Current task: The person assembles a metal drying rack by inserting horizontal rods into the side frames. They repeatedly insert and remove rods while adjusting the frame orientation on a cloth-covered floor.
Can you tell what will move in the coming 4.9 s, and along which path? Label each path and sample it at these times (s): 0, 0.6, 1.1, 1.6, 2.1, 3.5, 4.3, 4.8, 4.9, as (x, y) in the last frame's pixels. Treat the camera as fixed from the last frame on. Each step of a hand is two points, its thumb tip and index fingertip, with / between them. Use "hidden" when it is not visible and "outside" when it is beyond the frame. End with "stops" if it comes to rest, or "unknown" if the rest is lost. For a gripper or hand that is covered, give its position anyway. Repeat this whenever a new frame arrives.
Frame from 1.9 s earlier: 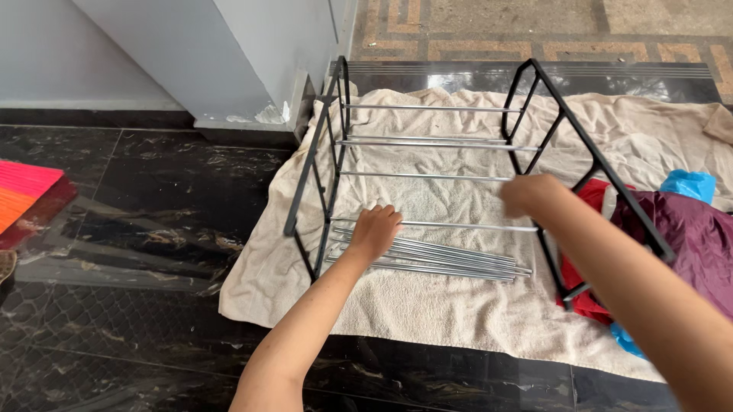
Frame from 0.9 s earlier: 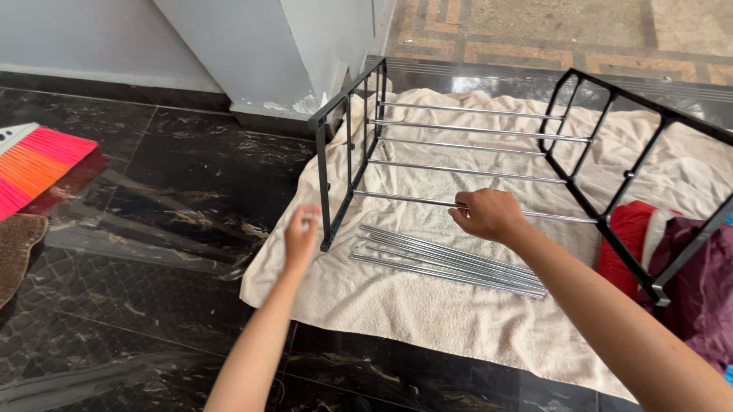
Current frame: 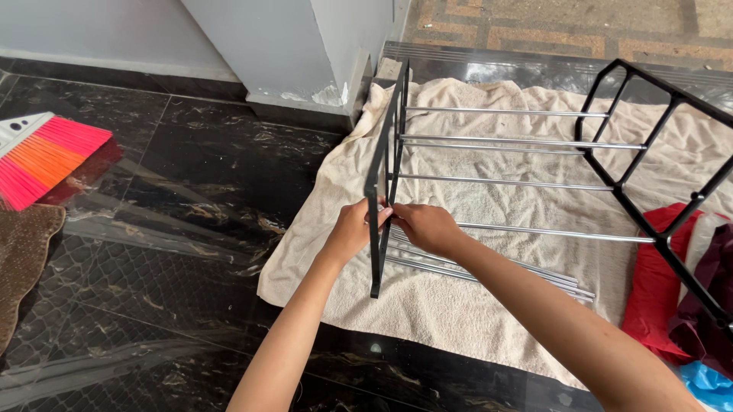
black-framed metal drying rack: (515, 162) (517, 162) (518, 168) (520, 171) (521, 170) (524, 175) (522, 176) (519, 171) (516, 171)
left hand: (392, 211)/(389, 211) (378, 202)/(371, 212) (381, 200)/(380, 200) (375, 198)/(378, 193) (381, 213)/(382, 188) (382, 213)/(384, 189) (380, 215)/(381, 195) (373, 216)/(370, 198) (373, 215)/(369, 196)
right hand: (392, 221)/(398, 218) (383, 219)/(383, 216) (387, 214)/(384, 212) (384, 210)/(382, 208) (385, 207)/(384, 206) (383, 205)/(394, 223) (405, 221)/(395, 211) (391, 223)/(396, 225) (386, 217)/(393, 225)

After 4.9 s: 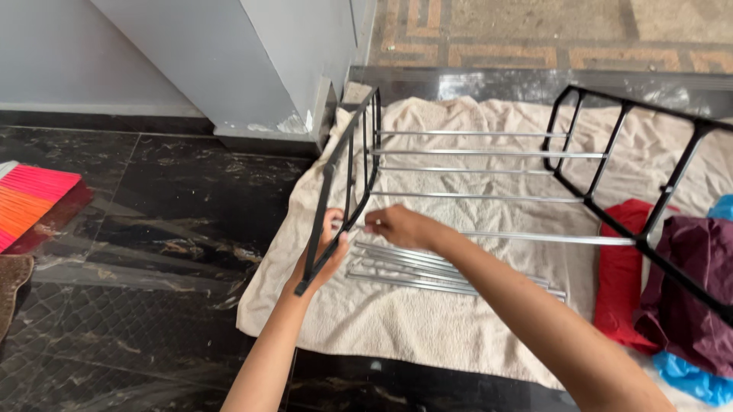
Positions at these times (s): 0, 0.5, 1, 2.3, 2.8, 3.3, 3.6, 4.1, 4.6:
black-framed metal drying rack: (479, 174) (475, 179) (469, 177) (477, 185) (481, 184) (462, 182) (464, 178) (466, 174) (440, 190)
silver metal rod: (488, 236) (469, 245) (458, 240) (456, 246) (456, 246) (447, 243) (449, 236) (449, 237) (426, 243)
left hand: (348, 228)/(342, 211) (338, 227)/(333, 206) (330, 217)/(351, 225) (389, 241)/(391, 240) (534, 274)/(534, 247) (499, 266)/(513, 262) (512, 260)/(519, 255) (507, 253)/(517, 253) (495, 263)/(513, 261)
right hand: (360, 230)/(368, 236) (404, 246)/(394, 228) (540, 264)/(534, 253) (685, 240)/(672, 217) (679, 238)/(661, 207) (677, 194)/(663, 180) (575, 280)/(574, 254) (571, 274)/(565, 261) (565, 287)/(552, 279)

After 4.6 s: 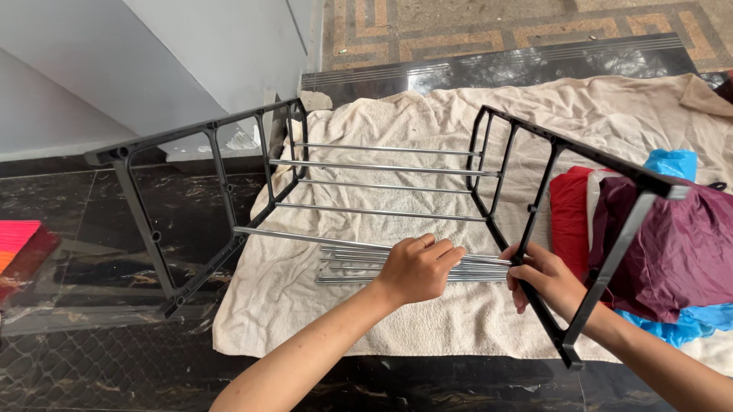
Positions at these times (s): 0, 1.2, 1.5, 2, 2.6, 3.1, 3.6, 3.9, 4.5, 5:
silver metal rod: (372, 246) (373, 265) (373, 266) (376, 254) (368, 253) (363, 249) (365, 250) (363, 260) (370, 259) (382, 284)
left hand: (443, 255)/(458, 251) (465, 268)/(445, 279) (470, 268)/(449, 278) (469, 260)/(460, 254) (470, 259)/(450, 271) (468, 260)/(454, 273) (466, 257)/(453, 278) (464, 260)/(449, 284) (457, 264)/(446, 262) (449, 295)/(458, 295)
right hand: (514, 267)/(503, 261) (508, 269)/(499, 261) (507, 268)/(503, 260) (515, 262)/(509, 254) (515, 267)/(508, 257) (510, 270)/(503, 260) (509, 271)/(503, 264) (509, 269)/(502, 263) (509, 262)/(501, 256) (514, 248)/(511, 245)

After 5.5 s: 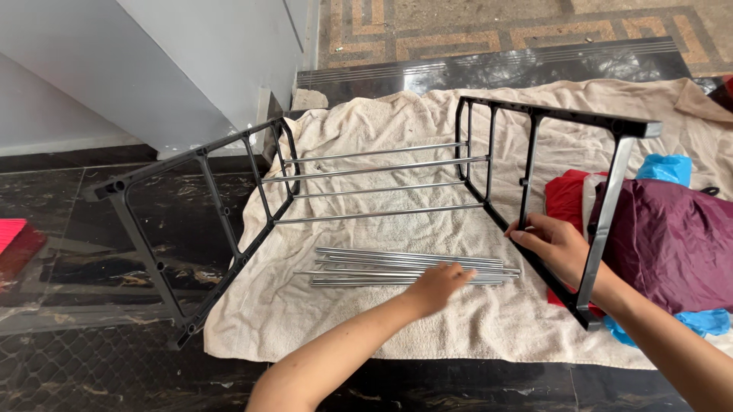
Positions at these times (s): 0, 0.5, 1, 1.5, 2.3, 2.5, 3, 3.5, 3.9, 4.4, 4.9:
black-framed metal drying rack: (378, 191) (375, 188) (376, 192) (375, 191) (378, 181) (374, 180) stops
silver metal rod: (379, 214) (379, 214) (379, 214) (378, 216) (380, 232) (375, 229) (375, 227) (377, 216) stops
left hand: (443, 284)/(477, 271) (432, 280)/(453, 267) (434, 271)/(454, 258) (417, 217)/(433, 207) (419, 231)/(439, 223) (418, 228)/(436, 218) (432, 220)/(437, 213) (447, 216)/(436, 212) (473, 215)/(466, 206) (470, 206)/(469, 202) (475, 209)/(471, 208)
right hand: (516, 234)/(511, 234) (513, 233)/(507, 233) (512, 240)/(507, 240) (515, 239)/(509, 241) (560, 206)/(545, 217) (544, 223)/(537, 222) (489, 225)/(479, 209) (501, 207)/(507, 208) (501, 205)/(507, 208) (499, 206)/(503, 202) (501, 211)/(498, 201)

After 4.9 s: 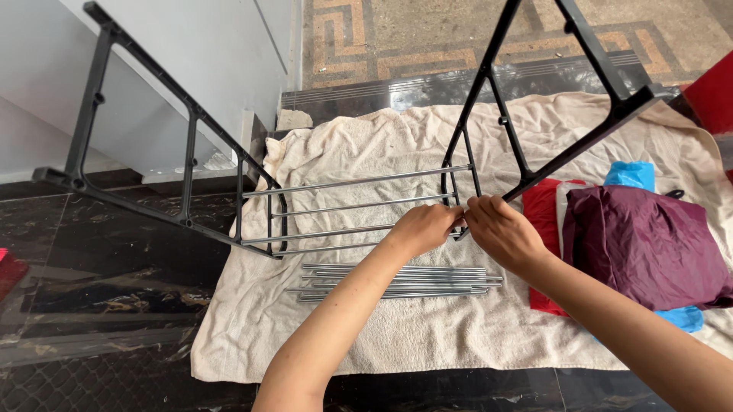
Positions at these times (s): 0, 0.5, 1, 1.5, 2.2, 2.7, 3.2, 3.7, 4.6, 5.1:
left hand: (460, 220)/(457, 219) (466, 222)/(457, 225) (460, 220)/(454, 223) (421, 231)/(412, 221) (365, 241)/(359, 239) (361, 239)/(354, 234) (361, 238)/(354, 237) (429, 232)/(432, 220) (479, 222)/(471, 221) (476, 216)/(472, 221)
right hand: (485, 221)/(481, 211) (484, 222)/(481, 210) (478, 217)/(477, 206) (449, 227)/(447, 210) (434, 227)/(452, 228) (425, 225)/(449, 230) (453, 257)/(437, 239) (472, 233)/(481, 226) (479, 227)/(484, 214) (470, 226)/(479, 212)

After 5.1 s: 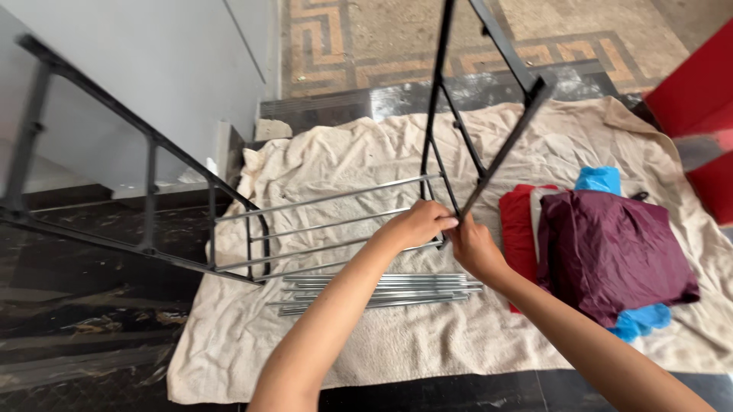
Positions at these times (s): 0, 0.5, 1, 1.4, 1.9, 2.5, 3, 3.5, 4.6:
black-framed metal drying rack: (334, 206) (337, 205) (338, 205) (337, 205) (331, 207) (335, 206) (349, 209) (346, 207) (356, 200)
silver metal rod: (339, 245) (342, 244) (343, 246) (340, 246) (334, 249) (339, 249) (352, 253) (363, 249) (375, 246)
left hand: (456, 220)/(452, 226) (457, 224)/(448, 226) (437, 231)/(422, 230) (434, 229)/(419, 240) (424, 228)/(401, 234) (426, 232)/(417, 236) (303, 290)/(316, 282) (233, 292)/(213, 284) (237, 269)/(234, 258)
right hand: (451, 230)/(459, 217) (451, 230)/(460, 222) (451, 231)/(465, 214) (450, 231)/(461, 222) (451, 235)/(456, 223) (453, 225)/(457, 214) (474, 250)/(458, 236) (359, 287)/(348, 275) (268, 271)/(257, 264)

